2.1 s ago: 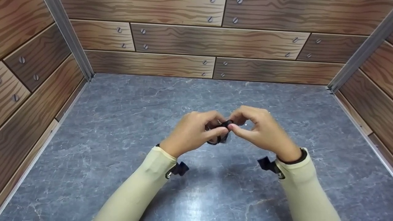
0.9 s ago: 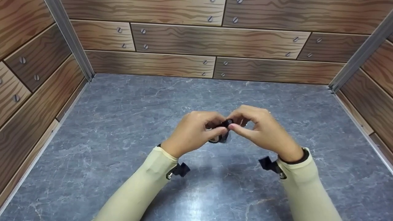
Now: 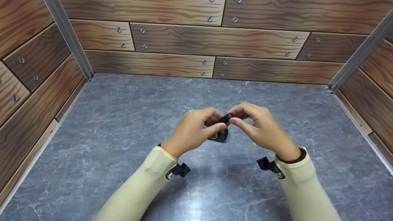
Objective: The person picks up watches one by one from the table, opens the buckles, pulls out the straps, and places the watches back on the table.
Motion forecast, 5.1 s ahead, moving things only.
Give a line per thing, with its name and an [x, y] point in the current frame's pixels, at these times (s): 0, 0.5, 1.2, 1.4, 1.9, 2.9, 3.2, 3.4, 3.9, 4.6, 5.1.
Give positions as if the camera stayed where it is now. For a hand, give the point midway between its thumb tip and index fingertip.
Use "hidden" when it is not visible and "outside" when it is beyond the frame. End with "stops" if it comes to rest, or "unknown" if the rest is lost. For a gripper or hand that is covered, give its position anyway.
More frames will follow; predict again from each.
slim black wristwatch: [222, 125] [221, 125] [223, 125] [223, 126] [223, 129] [223, 132] [223, 132] [224, 132] [222, 134] stops
left hand: [231, 127] [230, 126] [231, 124] [231, 125] [231, 127] [227, 136] [228, 136] [229, 134] [228, 126] stops

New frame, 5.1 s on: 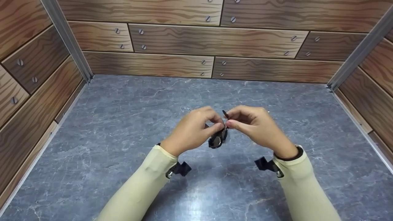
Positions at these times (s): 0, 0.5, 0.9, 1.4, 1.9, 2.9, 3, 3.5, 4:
slim black wristwatch: [218, 135] [221, 131] [222, 132] [221, 131] [221, 130] [220, 125] stops
left hand: [228, 129] [231, 131] [233, 129] [234, 129] [234, 127] [233, 123] stops

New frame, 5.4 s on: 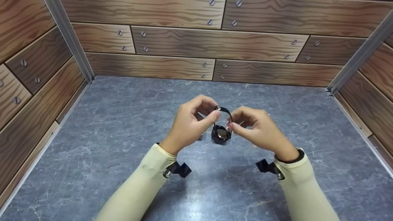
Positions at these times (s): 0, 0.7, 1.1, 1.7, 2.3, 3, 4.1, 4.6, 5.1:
slim black wristwatch: [222, 126] [221, 127] [221, 126] [218, 123] [196, 127] [175, 133] [178, 133] stops
left hand: [223, 113] [222, 112] [222, 111] [222, 112] [193, 110] [177, 122] [179, 119] [184, 105] [190, 110]
right hand: [233, 127] [234, 124] [236, 120] [232, 119] [214, 119] [193, 126] [199, 117] [241, 112] [247, 117]

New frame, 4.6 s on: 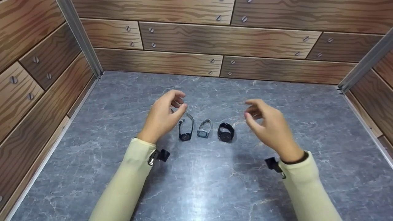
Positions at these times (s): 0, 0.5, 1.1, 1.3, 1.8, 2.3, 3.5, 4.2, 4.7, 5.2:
light blue wristwatch: [204, 129] [204, 129] [204, 129] [204, 129] [206, 129] [207, 127] [233, 113] [231, 120] [226, 123] [224, 126]
left hand: [192, 104] [198, 109] [206, 126] [207, 128] [207, 134] [209, 132] [228, 127] [227, 124] [224, 129] [224, 130]
right hand: [249, 112] [254, 116] [254, 123] [252, 127] [249, 131] [250, 130] [246, 113] [242, 121] [234, 123] [234, 127]

